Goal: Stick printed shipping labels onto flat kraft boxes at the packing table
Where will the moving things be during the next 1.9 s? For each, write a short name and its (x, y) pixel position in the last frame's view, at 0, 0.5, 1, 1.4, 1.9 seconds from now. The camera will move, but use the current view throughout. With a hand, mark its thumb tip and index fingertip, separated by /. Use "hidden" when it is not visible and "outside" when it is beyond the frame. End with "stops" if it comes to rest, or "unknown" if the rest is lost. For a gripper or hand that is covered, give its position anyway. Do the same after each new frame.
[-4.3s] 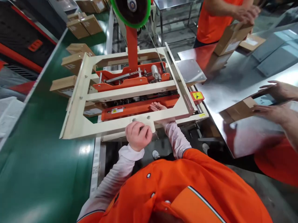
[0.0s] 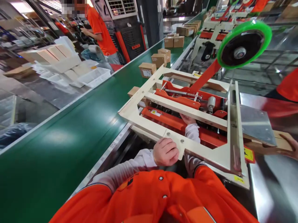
left hand: (178, 152)/(178, 152) (178, 153)/(178, 152) (179, 154)/(180, 154) (164, 172)/(167, 169) outside/(152, 220)

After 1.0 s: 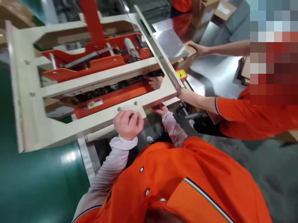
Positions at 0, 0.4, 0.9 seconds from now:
left hand: (139, 116)/(139, 115) (138, 139)/(138, 135) (162, 168)/(161, 165)
right hand: (158, 100)/(154, 100) (182, 117)/(169, 114) (183, 118)/(173, 122)

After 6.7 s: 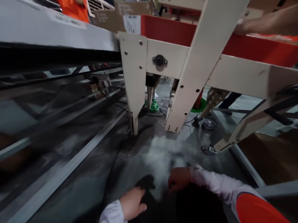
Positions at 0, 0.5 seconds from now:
left hand: (142, 206)/(145, 194) outside
right hand: (171, 193)/(168, 192) (162, 177)/(164, 181)

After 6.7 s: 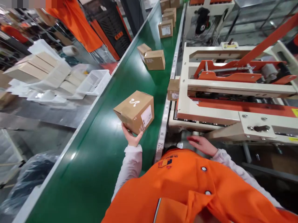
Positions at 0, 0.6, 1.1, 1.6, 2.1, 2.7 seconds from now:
small kraft box with white shipping label: (136, 111) (136, 132) (143, 132) (147, 134) (138, 127) (143, 123)
left hand: (142, 132)/(122, 123) (127, 148)/(140, 138) (133, 145)/(145, 140) unknown
right hand: (189, 144)/(186, 142) (150, 148)/(144, 129) (153, 149)/(145, 123) (154, 145)/(148, 122) (155, 141)/(151, 124) (156, 131)/(154, 131)

